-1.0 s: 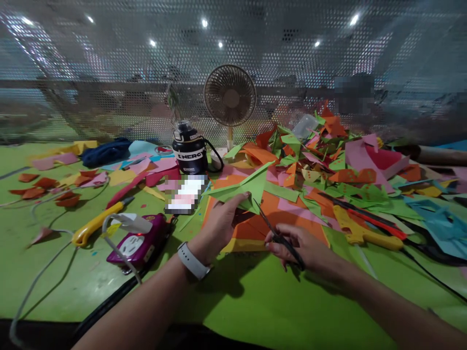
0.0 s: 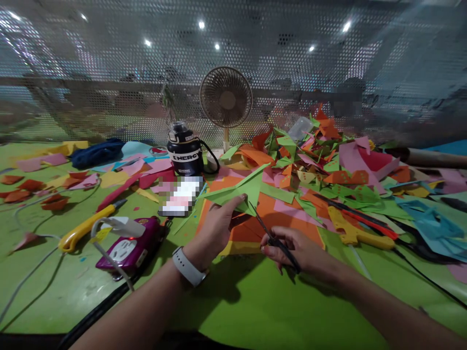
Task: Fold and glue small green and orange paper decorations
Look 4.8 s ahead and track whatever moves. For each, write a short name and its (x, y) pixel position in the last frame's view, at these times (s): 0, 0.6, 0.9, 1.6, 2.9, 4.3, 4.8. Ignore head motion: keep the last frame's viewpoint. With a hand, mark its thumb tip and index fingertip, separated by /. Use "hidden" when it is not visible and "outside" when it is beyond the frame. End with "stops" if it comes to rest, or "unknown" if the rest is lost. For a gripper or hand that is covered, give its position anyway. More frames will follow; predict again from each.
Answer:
folded green paper piece: (248, 190) (249, 191) (250, 190) (248, 192) (251, 193) (258, 196) (261, 198)
left hand: (246, 197)/(243, 198) (249, 198)/(244, 196) (249, 198)/(244, 201) (243, 193)/(242, 198) (246, 197)/(248, 198) (249, 197)/(251, 203) (249, 198)/(254, 201)
right hand: (260, 255)/(263, 249) (260, 253)/(263, 250) (260, 254)/(263, 251) (260, 253)/(266, 252) (259, 252)/(266, 249) (262, 246)/(268, 244) (262, 245)/(267, 243)

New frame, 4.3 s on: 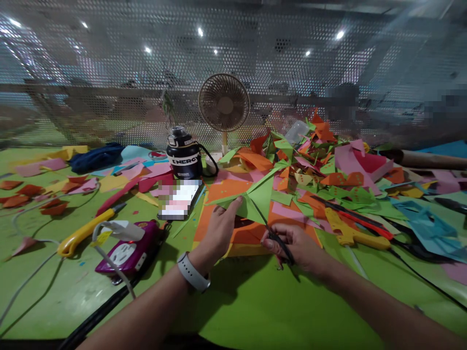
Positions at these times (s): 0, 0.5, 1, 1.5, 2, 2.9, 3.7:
left hand: (246, 200)/(248, 205) (246, 201)/(252, 203) (247, 200)/(252, 205) (246, 201)/(249, 212) (246, 203)/(252, 209) (247, 202)/(252, 209) (247, 202)/(249, 216)

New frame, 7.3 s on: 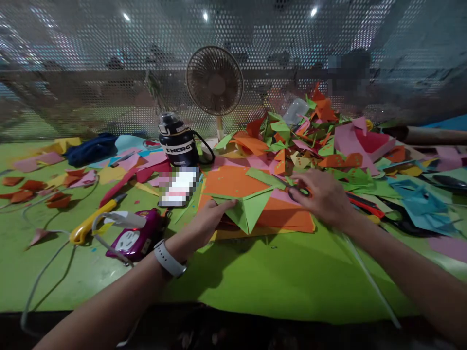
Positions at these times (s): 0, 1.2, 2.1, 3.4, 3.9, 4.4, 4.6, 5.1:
folded green paper piece: (246, 210) (254, 223) (253, 222) (250, 219) stops
left hand: (238, 201)/(239, 205) (240, 222)/(245, 223) (241, 217)/(244, 217) (243, 241)/(254, 233) (258, 249)/(252, 240) stops
right hand: (292, 188)/(288, 178) (264, 220)/(261, 222) (262, 225)/(259, 215) (263, 223)/(258, 214) stops

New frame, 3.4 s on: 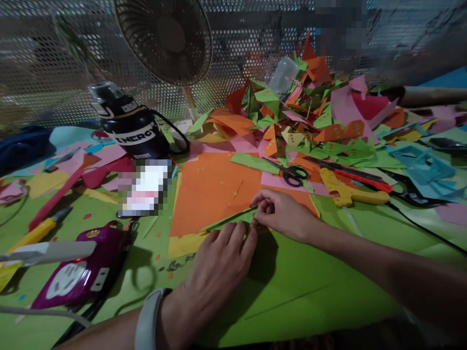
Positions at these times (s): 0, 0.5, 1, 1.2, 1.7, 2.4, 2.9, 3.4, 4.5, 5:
folded green paper piece: (242, 217) (243, 216) (243, 216) (243, 216) (243, 215) (243, 214) (249, 213) (254, 213) (259, 214) (257, 216)
left hand: (237, 246)/(250, 233) (256, 253)/(248, 241) (256, 252)/(247, 243) (255, 253)/(246, 244) (256, 251)/(247, 242) (257, 253)/(245, 243) (264, 258)/(249, 240) (267, 257)/(253, 240) (265, 257)/(248, 244) (259, 249)/(248, 239)
right hand: (259, 218)/(252, 209) (256, 215)/(251, 207) (257, 216)/(251, 208) (258, 216)/(251, 208) (257, 215)/(251, 207) (258, 215)/(251, 208) (258, 215)/(256, 205) (369, 115)/(367, 119) (267, 228)/(285, 221) (260, 228)/(278, 225)

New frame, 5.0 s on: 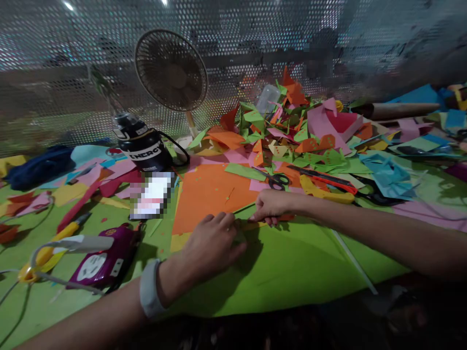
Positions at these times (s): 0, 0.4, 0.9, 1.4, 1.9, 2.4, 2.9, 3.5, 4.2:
folded green paper piece: (244, 215) (242, 214) (243, 216) (238, 219) (237, 223) (232, 219) stops
left hand: (245, 242)/(236, 235) (246, 213)/(231, 227) (249, 226)/(232, 244) (232, 234)/(231, 212) (239, 254)/(233, 215) (228, 225)/(228, 219) (226, 222)/(226, 229) (223, 218)/(228, 220) (244, 253)/(235, 231)
right hand: (247, 226)/(261, 222) (249, 224)/(261, 221) (246, 228)/(262, 220) (248, 223)/(262, 220) (247, 233)/(246, 231) (238, 224)/(241, 225) (240, 221)/(239, 216) (242, 228)/(236, 227) (246, 219)/(242, 222)

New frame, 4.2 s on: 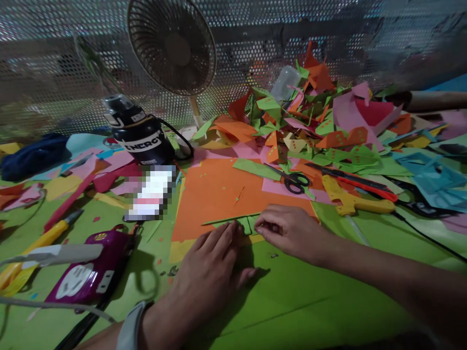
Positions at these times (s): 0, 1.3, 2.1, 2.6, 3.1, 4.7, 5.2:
folded green paper piece: (245, 226) (246, 225) (245, 225) (246, 225) (243, 228) (241, 226) (238, 242)
left hand: (258, 271)/(246, 241) (264, 282)/(244, 235) (263, 279)/(242, 237) (263, 279)/(241, 235) (235, 240)/(220, 247) (240, 203)/(233, 217) (246, 223)/(243, 230)
right hand: (260, 228)/(255, 230) (259, 229)/(259, 229) (249, 232)/(266, 240) (250, 237)/(267, 242) (252, 235)/(266, 242) (261, 208)/(258, 209) (260, 217)/(255, 219)

